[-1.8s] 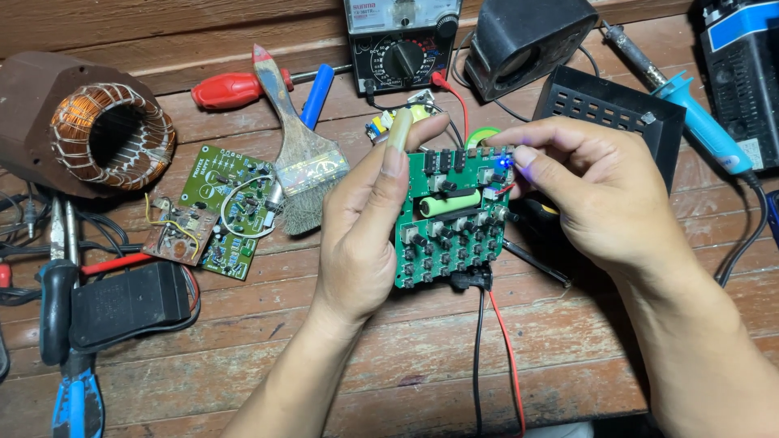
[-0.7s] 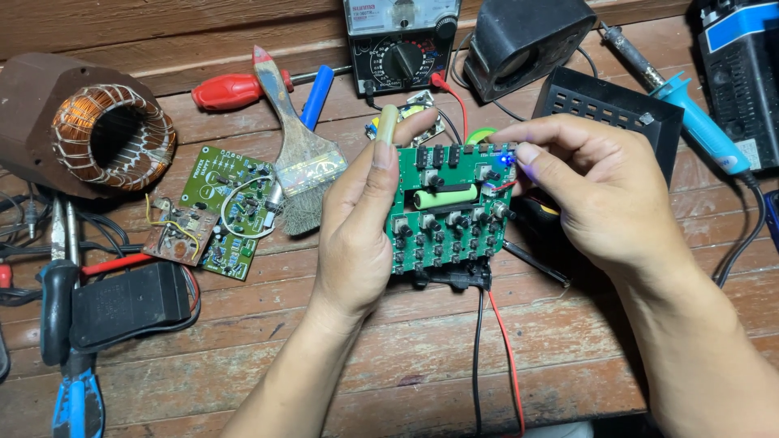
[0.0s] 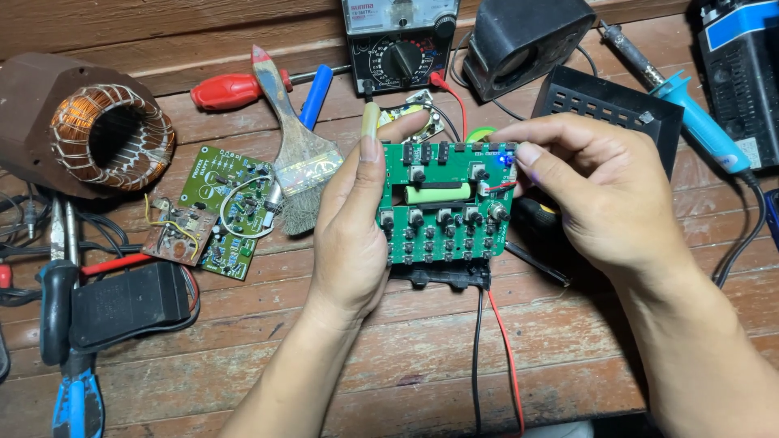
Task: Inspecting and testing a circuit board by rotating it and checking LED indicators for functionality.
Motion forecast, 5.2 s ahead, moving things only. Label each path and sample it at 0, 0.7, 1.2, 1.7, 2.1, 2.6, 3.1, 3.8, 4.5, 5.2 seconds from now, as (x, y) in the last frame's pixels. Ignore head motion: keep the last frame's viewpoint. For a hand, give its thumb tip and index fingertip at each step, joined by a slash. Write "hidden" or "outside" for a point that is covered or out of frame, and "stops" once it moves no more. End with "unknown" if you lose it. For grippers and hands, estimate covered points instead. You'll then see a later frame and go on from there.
green circuit board with battery and LEDs: (443, 203) (444, 202) (459, 176) (455, 174) (454, 175) (454, 176) (452, 175) (449, 178) (447, 182) (454, 182)
left hand: (369, 138)/(425, 118) (368, 136)/(428, 121) (376, 136)/(411, 113) (377, 139)/(395, 101) (376, 139)/(409, 110) (376, 139)/(404, 106) (375, 141)/(396, 99) (401, 145)/(422, 133) (401, 140)/(424, 147) (402, 142)/(426, 130)
right hand: (518, 149)/(498, 139) (521, 148)/(498, 138) (543, 129)/(524, 117) (541, 129)/(521, 115) (537, 133)/(518, 118) (534, 133)/(515, 121) (534, 134)/(513, 122) (535, 137)/(514, 124) (531, 136)/(506, 125) (533, 129)/(506, 116)

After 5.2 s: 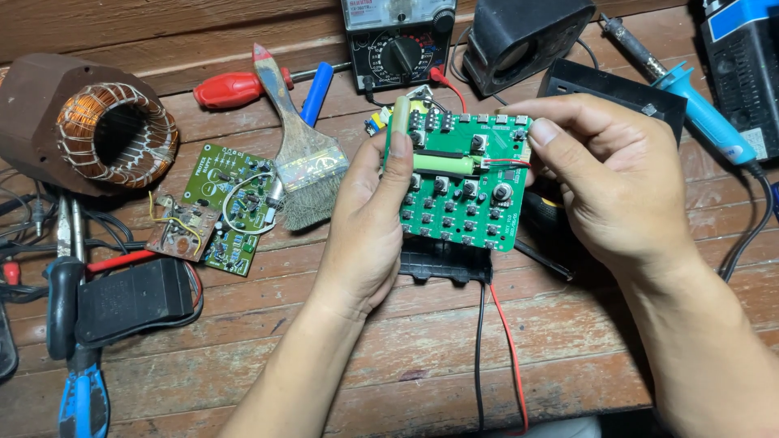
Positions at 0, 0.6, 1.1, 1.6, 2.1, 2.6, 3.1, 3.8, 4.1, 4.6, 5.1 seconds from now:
green circuit board with battery and LEDs: (453, 179) (454, 179) (452, 171) (448, 148) (457, 144) (454, 151) (459, 150) (467, 155) (468, 169) (496, 147) (485, 144)
left hand: (400, 139)/(424, 128) (401, 141)/(425, 131) (420, 150)/(415, 123) (405, 175)/(416, 141) (417, 211)/(437, 146) (440, 218)/(439, 163) (441, 220)/(434, 165) (434, 222)/(447, 170) (434, 228)/(456, 176) (486, 245)/(398, 99) (461, 238)/(413, 95)
right hand: (530, 125)/(504, 112) (533, 125)/(508, 113) (538, 124)/(517, 107) (552, 155)/(525, 144) (516, 185)/(516, 190) (506, 233)/(494, 220) (493, 212)/(549, 172) (498, 221)/(530, 106) (481, 261)/(522, 82) (517, 250)/(589, 32) (527, 241)/(580, 34)

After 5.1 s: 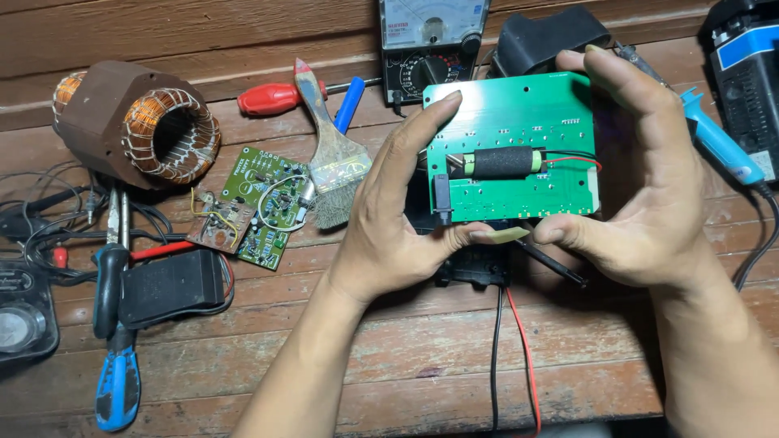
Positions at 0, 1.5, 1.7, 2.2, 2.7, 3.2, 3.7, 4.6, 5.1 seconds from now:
green circuit board with battery and LEDs: (511, 151) (538, 144) (517, 154) (491, 153) (486, 160) (484, 171) (479, 175) (484, 182) (482, 182)
left hand: (487, 234)/(448, 106) (493, 205)/(436, 211) (480, 186)/(417, 207) (449, 158)/(416, 186) (450, 159)/(417, 190) (431, 148)/(423, 173) (419, 141)/(431, 137) (429, 147)/(435, 134) (426, 146)/(434, 135)
right hand: (547, 239)/(598, 59) (610, 122)/(550, 124) (610, 118)/(574, 177) (581, 129)/(543, 126) (564, 136)/(547, 114) (554, 142)/(538, 125) (549, 143)/(534, 127) stops

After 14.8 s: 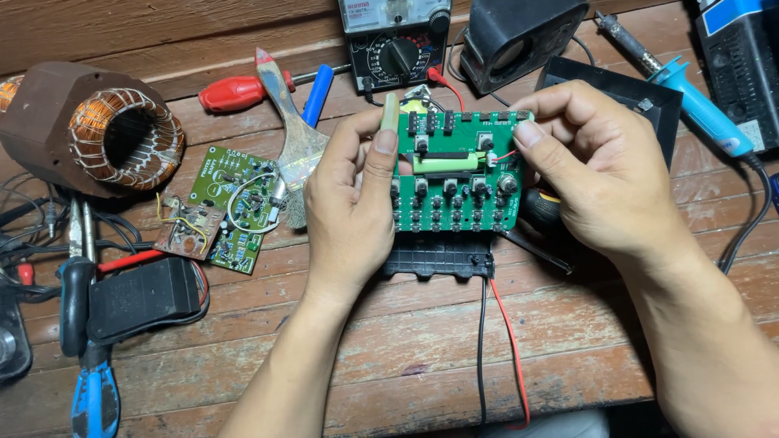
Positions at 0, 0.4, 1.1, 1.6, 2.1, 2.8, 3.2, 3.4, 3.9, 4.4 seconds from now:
green circuit board with battery and LEDs: (453, 172) (457, 177) (465, 187) (465, 187) (463, 185) (460, 171) (466, 150) (469, 151) (468, 153) (457, 153)
left hand: (387, 135)/(396, 119) (400, 145)/(397, 122) (421, 161)/(413, 130) (421, 163)/(413, 130) (419, 159)/(411, 131) (394, 140)/(400, 123) (389, 142)/(390, 114) (392, 141)/(393, 116) (389, 142)/(389, 112) (378, 136)/(382, 109)
right hand: (521, 131)/(514, 118) (522, 124)/(513, 120) (523, 128)/(507, 121) (521, 128)/(506, 121) (522, 129)/(506, 122) (527, 127)/(510, 105) (477, 191)/(489, 109) (478, 186)/(487, 116) (477, 198)/(487, 113) (483, 192)/(475, 127)

